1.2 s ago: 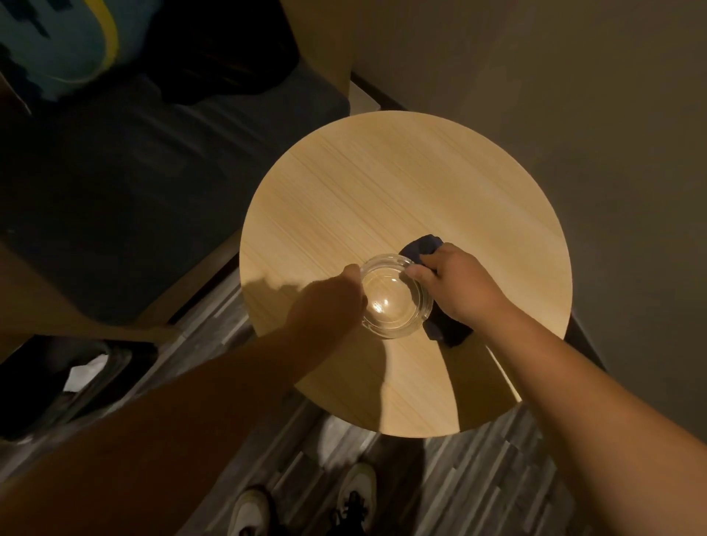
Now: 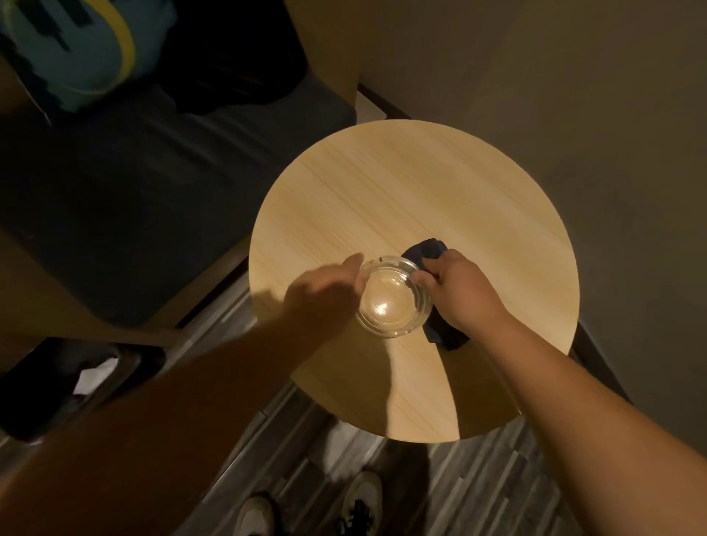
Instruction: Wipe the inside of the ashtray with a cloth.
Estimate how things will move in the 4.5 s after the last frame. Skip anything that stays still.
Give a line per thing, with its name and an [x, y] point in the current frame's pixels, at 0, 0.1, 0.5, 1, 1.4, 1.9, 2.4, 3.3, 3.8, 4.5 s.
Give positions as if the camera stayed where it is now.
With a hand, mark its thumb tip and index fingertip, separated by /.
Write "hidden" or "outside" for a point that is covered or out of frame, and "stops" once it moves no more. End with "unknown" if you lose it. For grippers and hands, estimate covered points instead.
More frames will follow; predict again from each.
dark blue cloth: [437, 296] [435, 299] [435, 297] [432, 300] [422, 272] [542, 287] [503, 314] [531, 314] [512, 336] [505, 323]
left hand: [369, 264]/[358, 253] [361, 292]/[354, 290] [364, 285]/[360, 277] [356, 293]/[349, 289] [344, 282]/[337, 285] [349, 284]/[343, 281] [353, 272]/[347, 281] [498, 288]/[491, 273] [460, 350]/[459, 348] [473, 279]/[464, 271]
right hand: [414, 269]/[426, 286] [414, 269]/[423, 285] [409, 268]/[417, 286] [409, 268]/[414, 284] [397, 275]/[400, 260] [570, 265]/[560, 271] [463, 351]/[476, 326] [574, 327]/[568, 326] [556, 393]/[541, 372] [547, 314]/[552, 316]

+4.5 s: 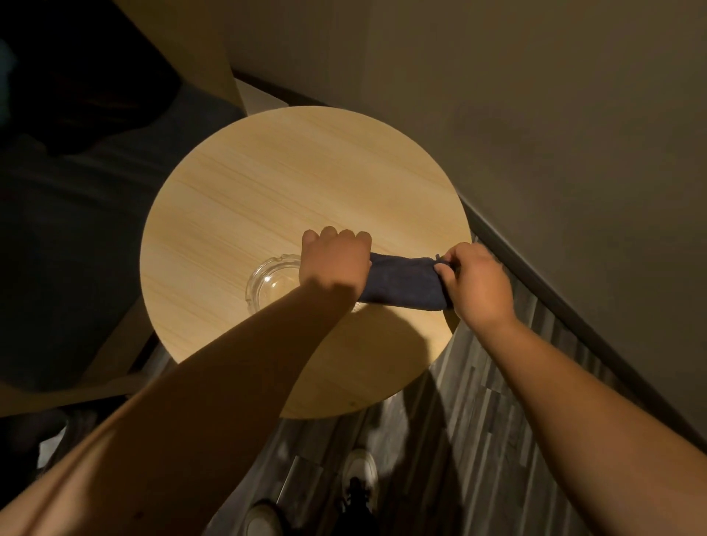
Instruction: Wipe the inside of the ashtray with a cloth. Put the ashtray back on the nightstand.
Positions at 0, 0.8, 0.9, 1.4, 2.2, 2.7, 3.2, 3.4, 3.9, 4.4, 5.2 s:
clear glass ashtray: [278, 287] [278, 287] [278, 287] [271, 297] hidden hidden hidden hidden hidden outside outside
left hand: [365, 249]/[358, 243] [272, 354]/[251, 282] [276, 344]/[254, 269] [272, 329]/[250, 258] outside unknown
right hand: [440, 263]/[446, 263] [299, 338]/[321, 265] [297, 338]/[320, 262] [284, 334]/[309, 258] outside unknown

